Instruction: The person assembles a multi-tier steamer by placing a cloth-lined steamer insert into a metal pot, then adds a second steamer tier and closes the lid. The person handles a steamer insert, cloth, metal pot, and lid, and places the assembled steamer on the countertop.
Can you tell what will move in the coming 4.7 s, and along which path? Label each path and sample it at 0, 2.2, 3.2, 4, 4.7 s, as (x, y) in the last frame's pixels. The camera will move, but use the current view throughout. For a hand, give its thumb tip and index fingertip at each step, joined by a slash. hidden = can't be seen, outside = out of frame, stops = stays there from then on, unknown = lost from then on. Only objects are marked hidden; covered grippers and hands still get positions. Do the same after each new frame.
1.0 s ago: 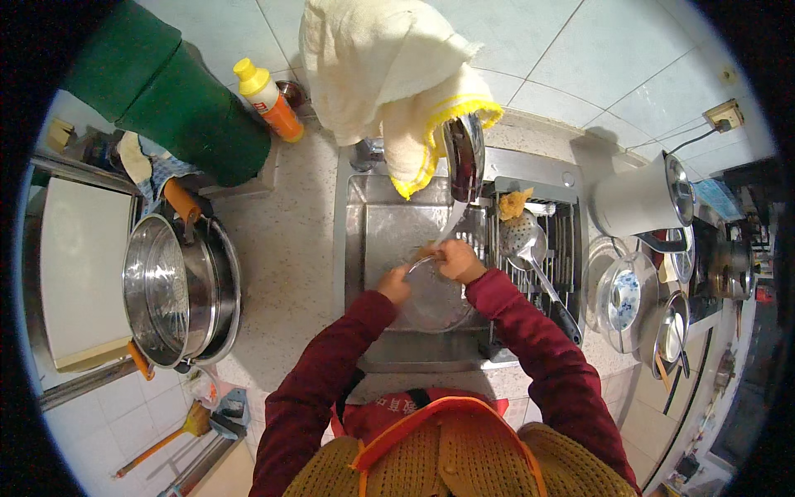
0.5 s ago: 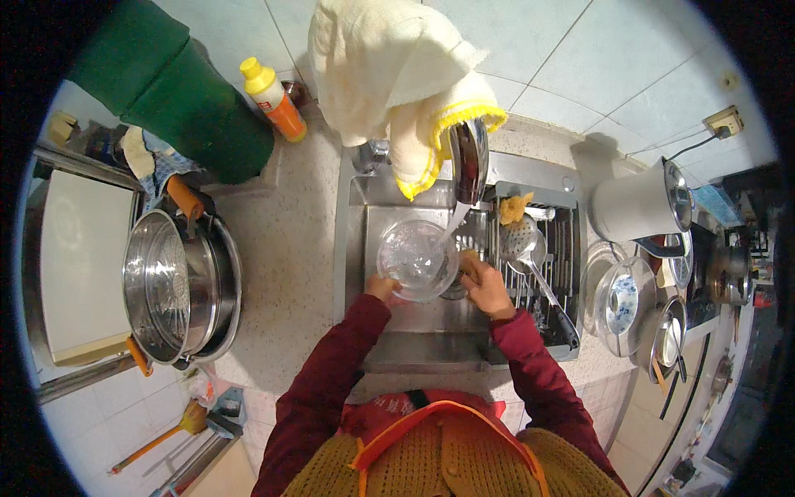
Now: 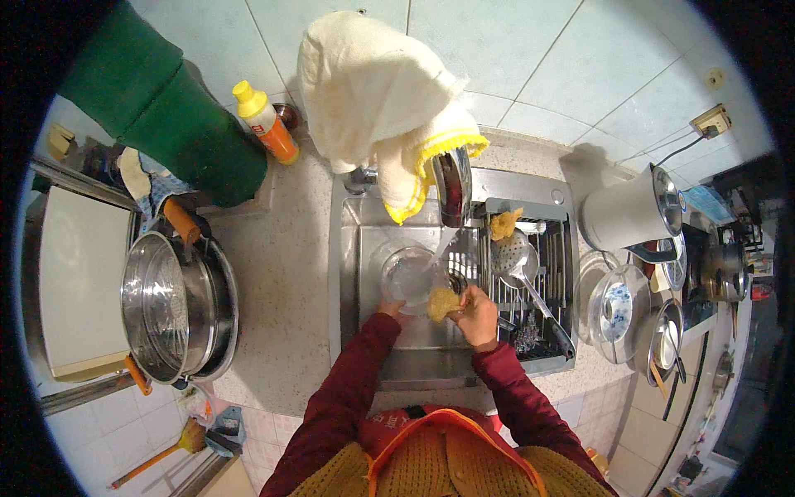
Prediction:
yellow dish rag: (443, 302) (442, 335) (453, 327) (518, 320) (518, 320)
metal spoon: hidden (609, 323) (609, 323) (609, 323) (597, 312)
left hand: (405, 300)/(396, 295) (385, 384)/(386, 351) (403, 387)/(412, 362) (403, 388)/(413, 352) (517, 393)/(533, 358)
right hand: (455, 310)/(468, 305) (437, 308)/(438, 288) (459, 327)/(461, 319) (561, 340)/(570, 329) (593, 337)/(596, 331)

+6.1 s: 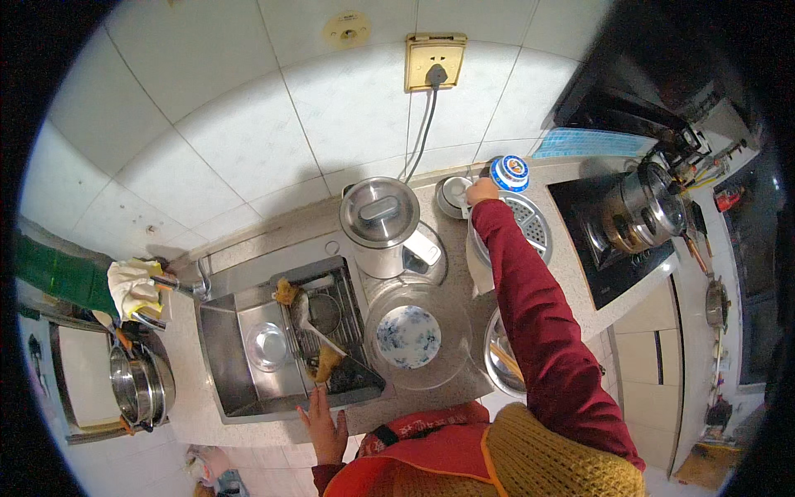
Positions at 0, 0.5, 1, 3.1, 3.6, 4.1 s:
metal spoon: (470, 178) (455, 196) (451, 197) stops
right hand: (468, 188)/(471, 191) (449, 208)/(455, 199) (445, 211)/(445, 214) (438, 363)/(440, 341) (446, 407)/(446, 386) (456, 379)/(462, 360)

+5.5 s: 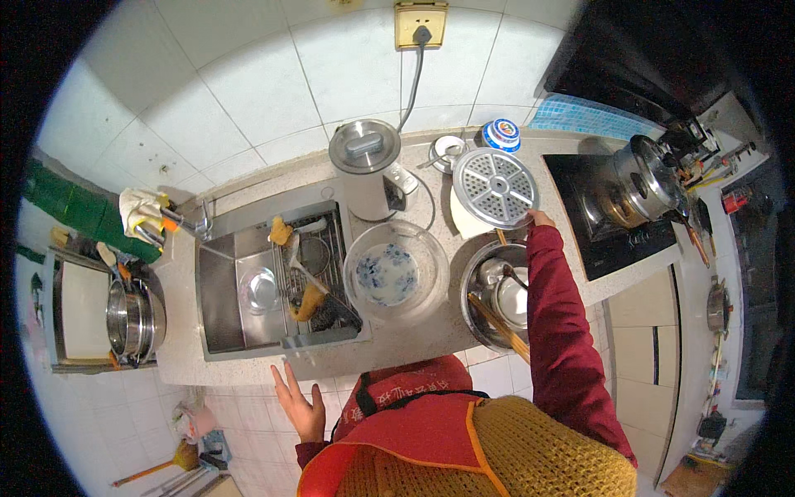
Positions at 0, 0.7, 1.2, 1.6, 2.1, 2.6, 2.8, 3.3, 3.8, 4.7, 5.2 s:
perforated metal steamer plate: (496, 188) (537, 174) (504, 269) (452, 341) (470, 320) (479, 313) (487, 308) (497, 299) stops
white steamer cloth: (468, 221) (468, 221) (468, 221) (468, 221) (468, 221) (485, 197) (484, 186) (563, 160) (413, 300) (372, 317) (351, 330)
left hand: (314, 388)/(286, 363) (317, 378)/(293, 353) (381, 345)/(373, 315) (415, 359)/(416, 338) (442, 341)/(434, 320) (451, 343)/(444, 328) (458, 338)/(455, 325) (464, 331)/(460, 321) (400, 314)/(407, 302) (375, 337)/(378, 324) (351, 349)/(364, 338)
right hand: (528, 208)/(525, 215) (568, 205)/(564, 199) (558, 284)/(554, 281) (507, 328)/(505, 326) (539, 276)/(538, 273) (473, 223)/(472, 208) (486, 198)/(487, 196) (572, 155)/(561, 154) (482, 244)/(471, 235) (499, 156)/(502, 155) (425, 166)/(428, 168)

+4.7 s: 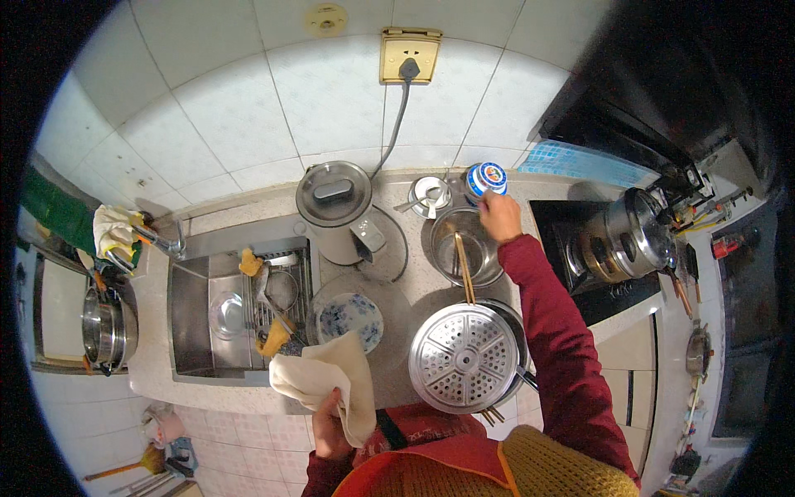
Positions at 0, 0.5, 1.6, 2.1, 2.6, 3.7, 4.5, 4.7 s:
perforated metal steamer plate: (465, 358) (465, 358) (465, 358) (465, 358) (465, 358) (462, 357) (312, 372) (293, 378)
white steamer cloth: (328, 379) (309, 385) (312, 380) (319, 385) (341, 386) (433, 408) (334, 448) (323, 452)
pair of wooden chopsticks: (465, 268) (465, 268) (465, 268) (473, 267) (549, 306) (525, 339) (498, 242) (509, 242)
left hand: (333, 392)/(338, 376) (309, 398)/(323, 388) (315, 395)/(324, 382) (321, 398)/(325, 381) (324, 398)/(329, 382) (415, 372)/(421, 367) (308, 424)/(300, 404) (304, 426)/(290, 406)
right hand: (482, 205)/(485, 204) (404, 206)/(407, 209) (470, 223)/(476, 228) (465, 261)/(468, 264) (530, 318)/(535, 313) (507, 347)/(505, 338) (491, 258)/(496, 256) (503, 260)/(505, 259)

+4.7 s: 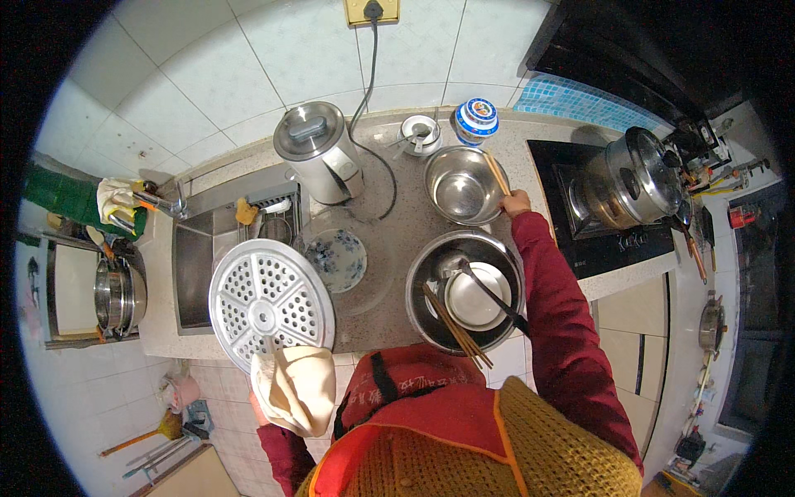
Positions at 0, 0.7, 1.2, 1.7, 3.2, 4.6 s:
perforated metal steamer plate: (270, 311) (282, 284) (246, 293) (225, 311) (429, 188) (436, 182)
white steamer cloth: (296, 388) (298, 368) (269, 371) (250, 382) (417, 255) (455, 167)
pair of wooden chopsticks: (498, 175) (577, 256) (517, 387) (498, 341) (536, 316) (578, 295)
small steel bowl: (466, 185) (545, 252) (546, 264) stops
large steel basin with dishes: (466, 292) (466, 292) (466, 292) (459, 287) (450, 197) (450, 197)
left hand: (281, 361)/(270, 342) (280, 349)/(270, 330) (254, 359)/(245, 341) (229, 378)/(222, 360) (388, 233)/(403, 234) (451, 177)/(437, 156)
right hand: (502, 201)/(505, 200) (566, 276)/(567, 277) (515, 385)/(510, 380) (486, 333)/(482, 336) (523, 313)/(517, 310) (558, 306)/(556, 308)

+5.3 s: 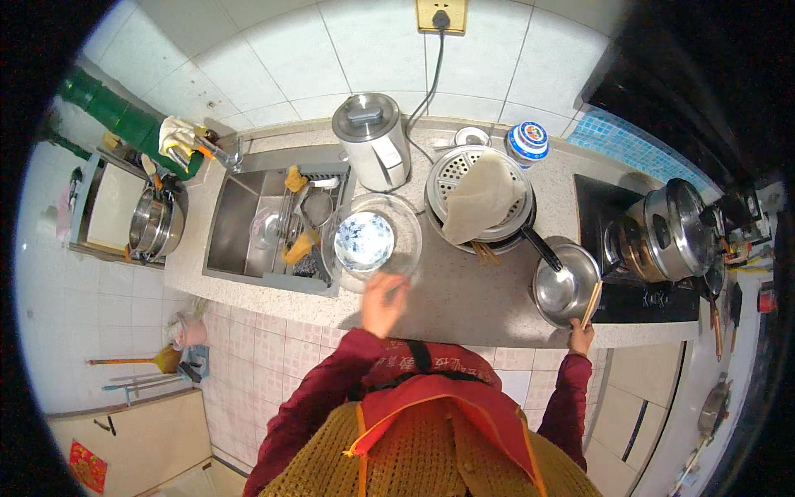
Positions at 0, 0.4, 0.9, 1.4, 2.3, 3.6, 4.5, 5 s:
perforated metal steamer plate: (473, 193) (473, 193) (473, 193) (473, 193) (480, 192) (577, 187) (532, 202) (573, 303)
white steamer cloth: (479, 199) (479, 199) (479, 199) (479, 199) (479, 199) (586, 193) (549, 205) (585, 318)
pair of wooden chopsticks: (591, 306) (585, 315) (585, 319) (614, 310) (527, 234) (616, 261) (585, 261) (598, 376)
blue floral porcelain bowl: (364, 241) (366, 240) (362, 228) (207, 210) (243, 228) (449, 215) (384, 230) (304, 253)
left hand: (405, 288)/(403, 277) (359, 260)/(362, 263) (364, 255)/(369, 243) (205, 232)/(185, 209) (236, 246)/(220, 227) (426, 204)/(429, 206) (366, 251)/(371, 240) (298, 278)/(301, 268)
right hand: (572, 316)/(576, 318) (566, 330)/(569, 332) (566, 331)/(569, 332) (587, 319)/(584, 320) (507, 227)/(510, 237) (604, 245)/(613, 252) (566, 256)/(576, 259) (583, 366)/(592, 369)

